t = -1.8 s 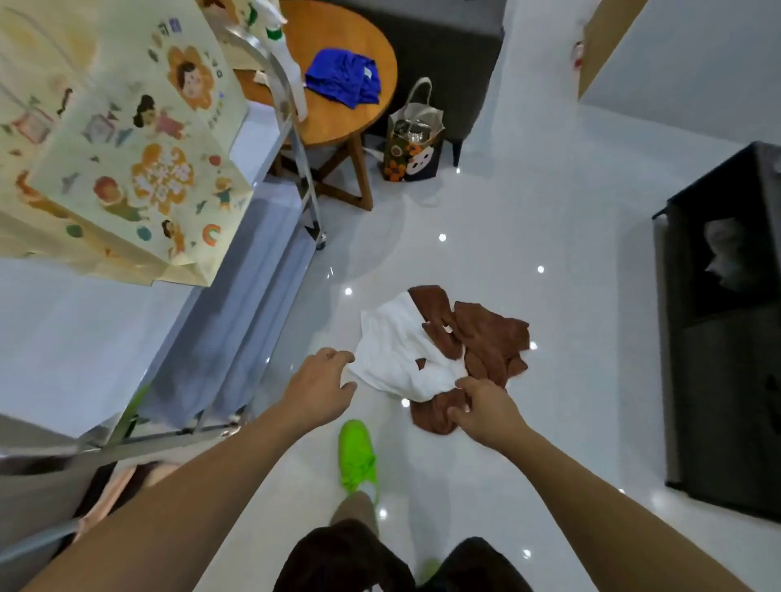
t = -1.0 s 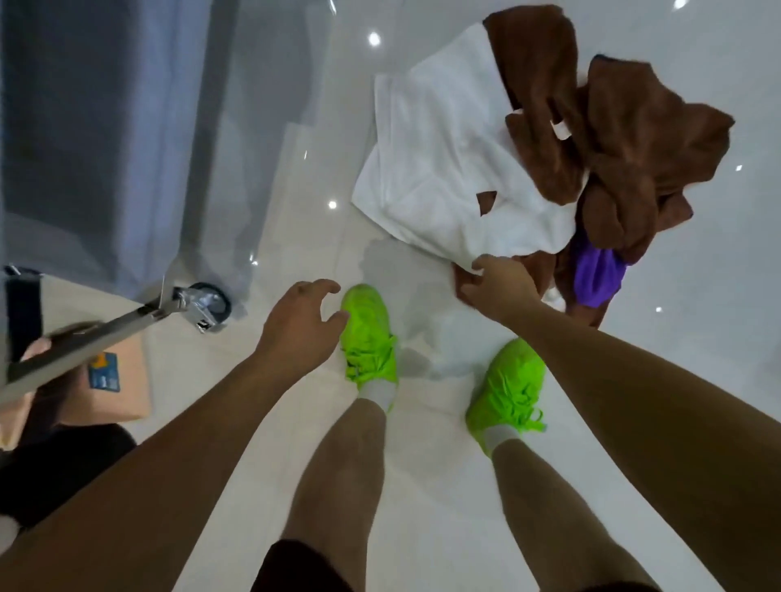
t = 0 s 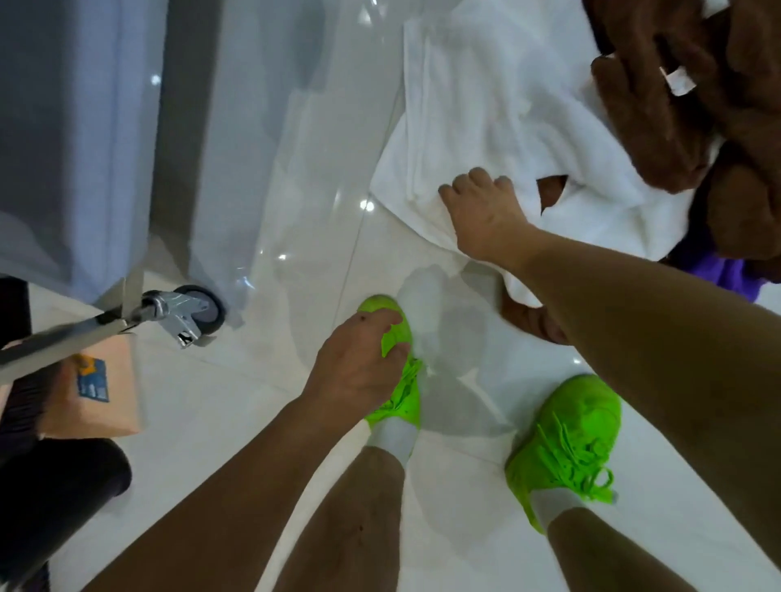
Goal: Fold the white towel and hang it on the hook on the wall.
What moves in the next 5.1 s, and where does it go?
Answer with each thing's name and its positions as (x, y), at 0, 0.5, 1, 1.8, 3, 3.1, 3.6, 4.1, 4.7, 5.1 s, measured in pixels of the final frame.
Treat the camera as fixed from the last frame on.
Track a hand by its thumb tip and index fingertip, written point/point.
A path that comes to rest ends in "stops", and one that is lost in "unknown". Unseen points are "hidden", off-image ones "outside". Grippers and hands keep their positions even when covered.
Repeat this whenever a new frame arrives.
white towel: (464, 146) (458, 247) hidden hidden hidden hidden hidden hidden hidden hidden
left hand: (403, 341)/(398, 316) (412, 404)/(406, 372) unknown
right hand: (474, 221)/(456, 193) (499, 364)/(488, 357) unknown

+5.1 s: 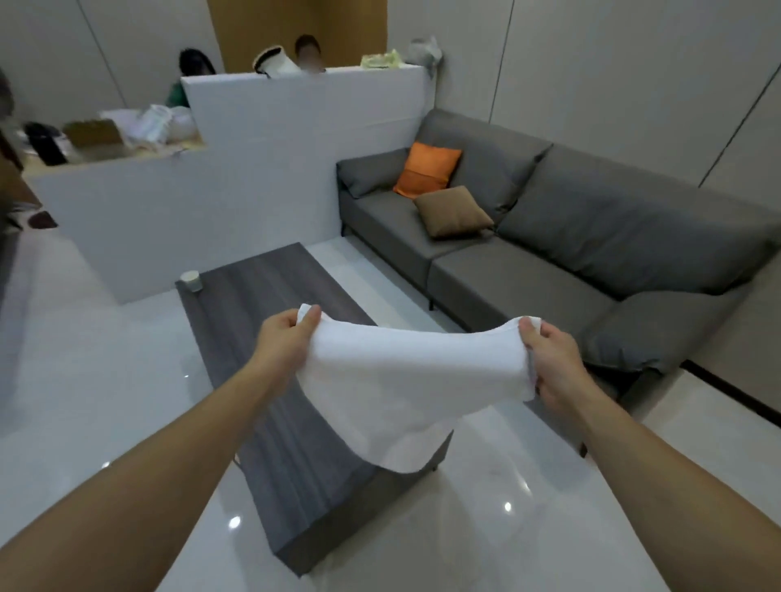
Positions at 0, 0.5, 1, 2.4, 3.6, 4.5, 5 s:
white towel: (409, 385) (357, 369) (281, 281) (337, 383) (317, 395) (323, 403) (339, 402)
left hand: (315, 305)/(321, 327) (248, 285)/(256, 306) (164, 201)/(172, 219) (275, 407)/(277, 415) (251, 384)/(254, 389) (295, 482)/(297, 492) (312, 475)/(302, 485)
right hand: (521, 319)/(507, 328) (424, 269)/(426, 289) (323, 182)/(323, 198) (398, 353)/(402, 359) (333, 341)/(338, 344) (395, 408)/(399, 414) (411, 401)/(413, 394)

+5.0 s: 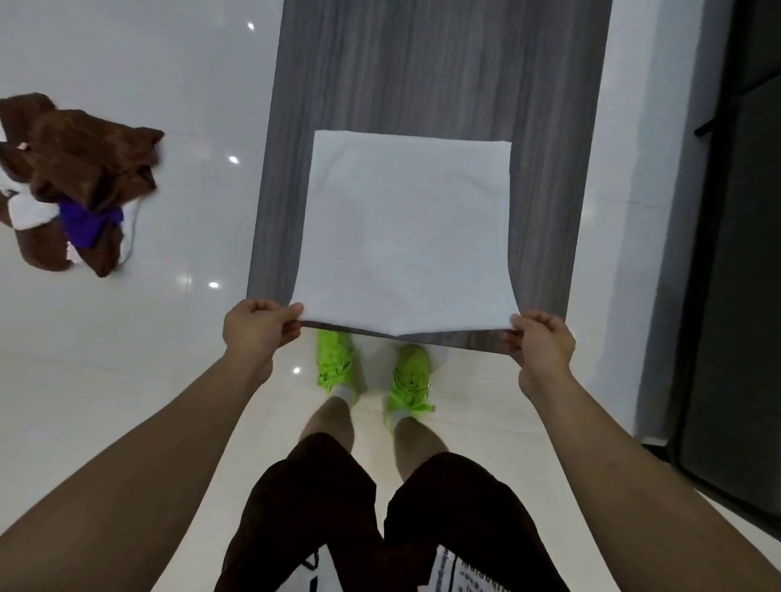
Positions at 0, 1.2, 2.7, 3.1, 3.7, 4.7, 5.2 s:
white towel: (409, 234) outside outside outside outside outside outside
left hand: (301, 307)/(281, 310) outside unknown
right hand: (511, 322)/(524, 317) outside unknown

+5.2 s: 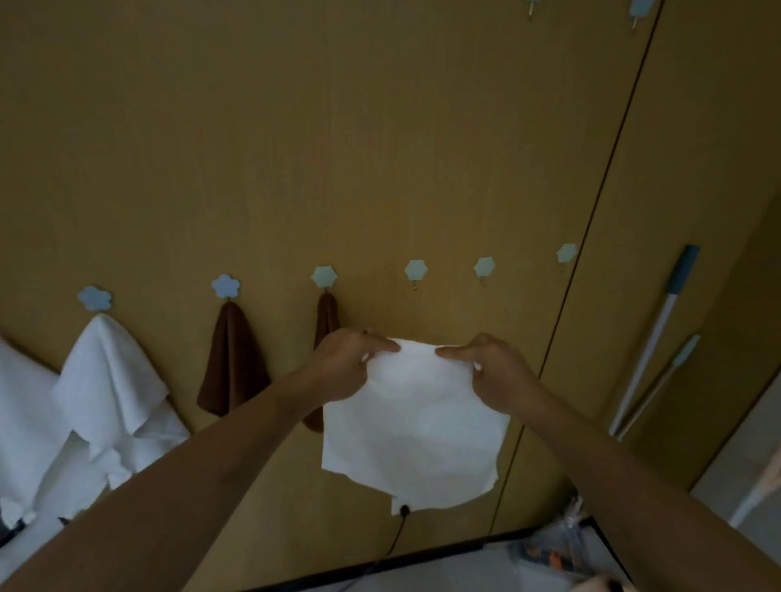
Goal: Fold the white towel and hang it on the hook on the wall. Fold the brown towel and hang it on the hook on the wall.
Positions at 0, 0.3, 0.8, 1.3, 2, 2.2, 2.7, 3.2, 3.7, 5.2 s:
white towel: (415, 425) (407, 390) (410, 355) (412, 363) (413, 366) (416, 363) (416, 363) hidden hidden hidden
left hand: (360, 353)/(395, 344) (363, 325)/(393, 300) (380, 304)/(396, 279) (406, 311)/(416, 302) (402, 375)/(406, 380) (409, 414)/(412, 404) outside unknown
right hand: (472, 365)/(439, 349) (458, 323)/(425, 302) (448, 296)/(425, 276) (435, 320)/(427, 324) (421, 393)/(421, 369) (419, 438)/(428, 410) outside unknown

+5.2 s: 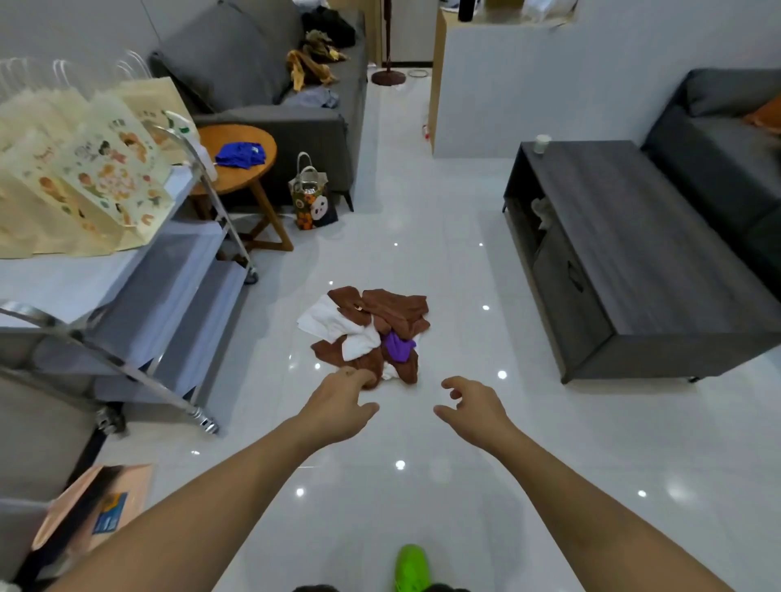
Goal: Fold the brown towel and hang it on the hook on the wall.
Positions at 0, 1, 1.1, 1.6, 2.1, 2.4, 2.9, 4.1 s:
brown towel: (408, 370) (408, 370) (408, 370) (408, 370) (404, 365) (400, 339) (396, 274) (419, 163)
left hand: (377, 403)/(373, 377) (348, 310)/(346, 308) (353, 322)/(350, 321) (377, 379)/(373, 378) (394, 389)/(392, 390) (396, 356)/(393, 358) (398, 258)/(392, 267) (482, 68)/(459, 78)
right hand: (435, 408)/(443, 383) (405, 314)/(413, 315) (405, 325)/(412, 327) (409, 368)/(411, 369) (407, 371)/(412, 367) (404, 350)/(410, 346) (404, 285)/(410, 274) (457, 97)/(456, 89)

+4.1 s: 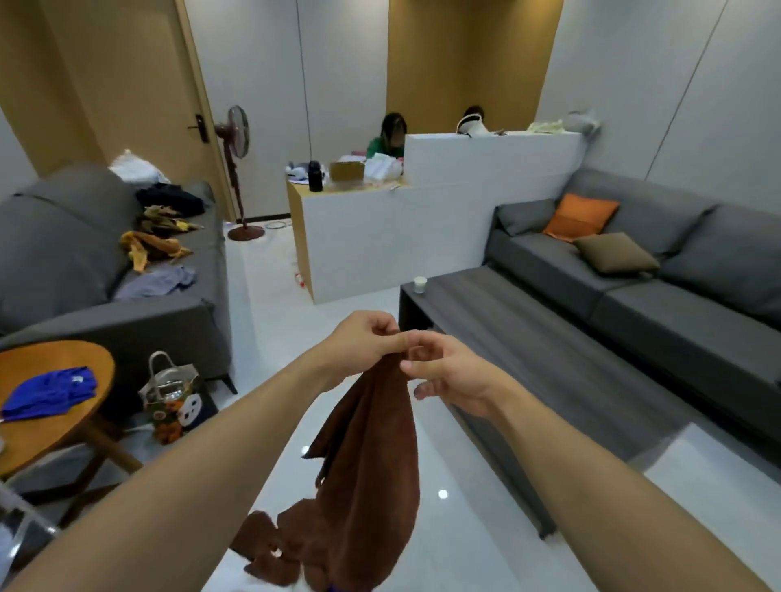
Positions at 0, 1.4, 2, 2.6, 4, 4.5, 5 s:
brown towel: (372, 470) outside outside outside (618, 283) (592, 211) (631, 297)
left hand: (423, 333)/(396, 346) outside outside outside (569, 243)/(571, 244) (556, 194)/(564, 190) (599, 308)/(595, 317)
right hand: (400, 369)/(390, 350) outside outside outside (647, 240)/(642, 241) (637, 174)/(635, 175) (664, 286)/(672, 291)

